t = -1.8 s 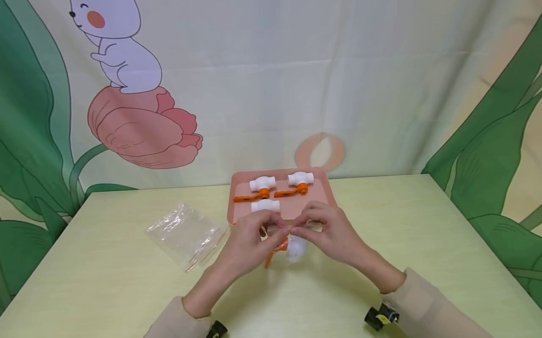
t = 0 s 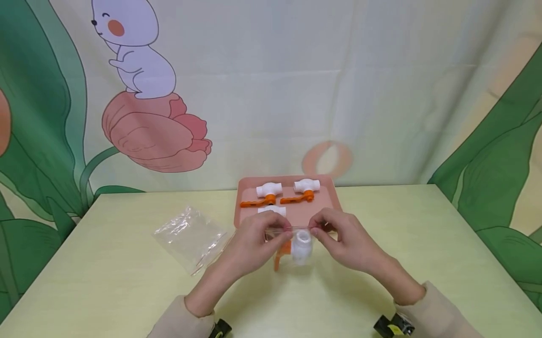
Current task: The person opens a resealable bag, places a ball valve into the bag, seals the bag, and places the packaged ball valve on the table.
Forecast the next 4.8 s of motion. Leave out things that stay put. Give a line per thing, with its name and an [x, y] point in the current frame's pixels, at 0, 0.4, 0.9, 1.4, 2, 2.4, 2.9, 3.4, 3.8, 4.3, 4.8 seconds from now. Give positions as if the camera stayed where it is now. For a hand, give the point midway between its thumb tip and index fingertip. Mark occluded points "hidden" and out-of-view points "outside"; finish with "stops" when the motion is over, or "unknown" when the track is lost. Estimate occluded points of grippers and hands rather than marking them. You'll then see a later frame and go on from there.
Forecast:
ball valve in clear resealable bag: [296, 247] [293, 248] [294, 250] [295, 252] [296, 253] [298, 253] [294, 254] [295, 252] [295, 249] [295, 240] [296, 236]
left hand: [284, 226] [283, 226] [285, 228] [287, 229] [286, 229] [281, 228] [279, 230] [279, 227] [277, 222] [275, 217] [270, 216]
right hand: [300, 225] [298, 226] [293, 231] [293, 232] [289, 232] [292, 232] [293, 235] [295, 232] [304, 217] [297, 225] [288, 230]

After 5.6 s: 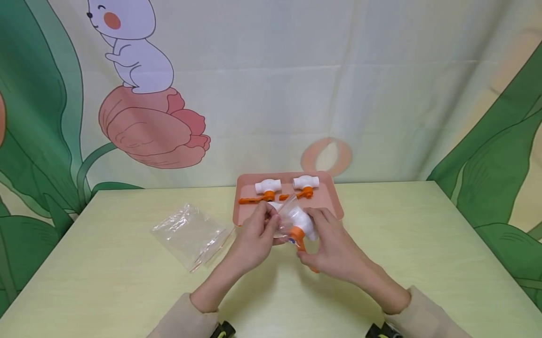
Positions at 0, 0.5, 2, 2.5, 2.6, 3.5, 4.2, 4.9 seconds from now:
ball valve in clear resealable bag: [299, 228] [304, 230] [357, 220] [375, 218] [378, 218] [397, 213] [402, 212] [402, 212]
left hand: [274, 213] [280, 218] [264, 239] [248, 236] [246, 236] [246, 242] stops
right hand: [290, 225] [294, 223] [341, 213] [358, 213] [360, 215] [379, 207] [360, 202] [333, 221]

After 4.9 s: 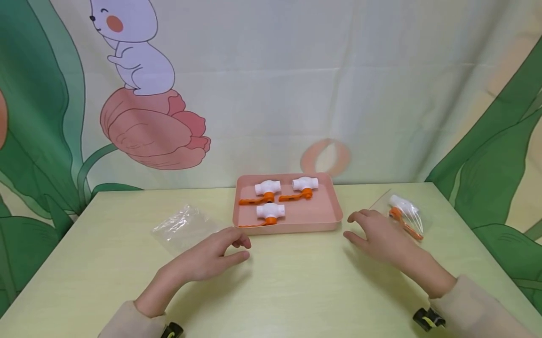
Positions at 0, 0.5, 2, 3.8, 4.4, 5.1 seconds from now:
clear resealable plastic bag: [191, 235] [191, 235] [202, 246] [203, 248] [203, 248] [213, 252]
left hand: [246, 242] [241, 239] [218, 244] [220, 241] [221, 242] [228, 244]
right hand: [332, 222] [327, 228] [329, 233] unknown

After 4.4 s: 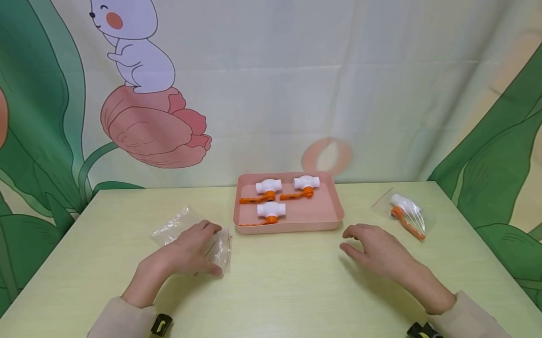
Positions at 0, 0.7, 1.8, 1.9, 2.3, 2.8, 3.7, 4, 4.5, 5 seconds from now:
clear resealable plastic bag: [204, 247] [213, 250] [253, 259] [258, 260] [270, 262] [275, 264] [279, 266] [279, 264] stops
left hand: [222, 241] [229, 243] [265, 249] [268, 249] [278, 252] [284, 255] [279, 255] [278, 253] [276, 252] [279, 249]
right hand: [328, 235] [323, 238] [306, 251] [303, 252] [293, 249] [290, 248] [295, 244] [295, 243] [291, 247] [286, 246]

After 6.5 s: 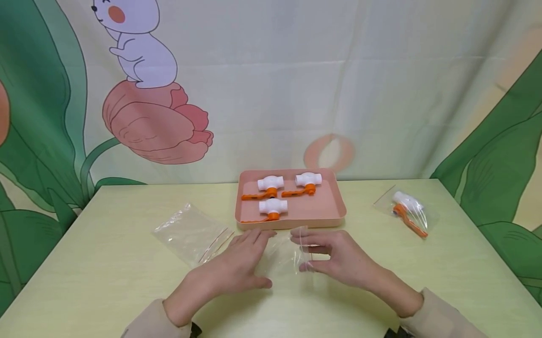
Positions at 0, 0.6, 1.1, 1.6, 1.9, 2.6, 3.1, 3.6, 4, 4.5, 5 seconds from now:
right hand: [287, 245] [287, 242] [285, 241] [282, 242] [284, 244] [293, 228] [292, 214] [288, 206] [283, 202] [276, 201] [274, 202]

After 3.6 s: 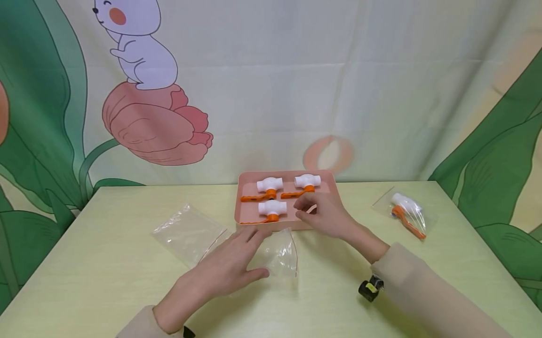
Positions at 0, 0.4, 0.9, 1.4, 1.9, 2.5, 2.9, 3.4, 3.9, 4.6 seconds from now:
clear resealable plastic bag: [270, 257] [270, 259] [270, 260] [271, 260] [271, 260] [271, 259] [270, 257] [267, 255] [263, 251] [256, 248]
white ball valve with orange handle: [272, 210] [272, 210] [272, 210] [272, 210] [273, 210] [276, 204] [283, 202] [298, 198] [311, 202] [315, 209]
left hand: [267, 242] [265, 246] [265, 246] [265, 246] [265, 247] [265, 246] [265, 245] [264, 241] [261, 237] [254, 234]
right hand: [288, 207] [283, 204] [276, 203] [273, 204] [274, 204] [277, 197] [285, 195] [299, 193] [311, 195] [315, 201]

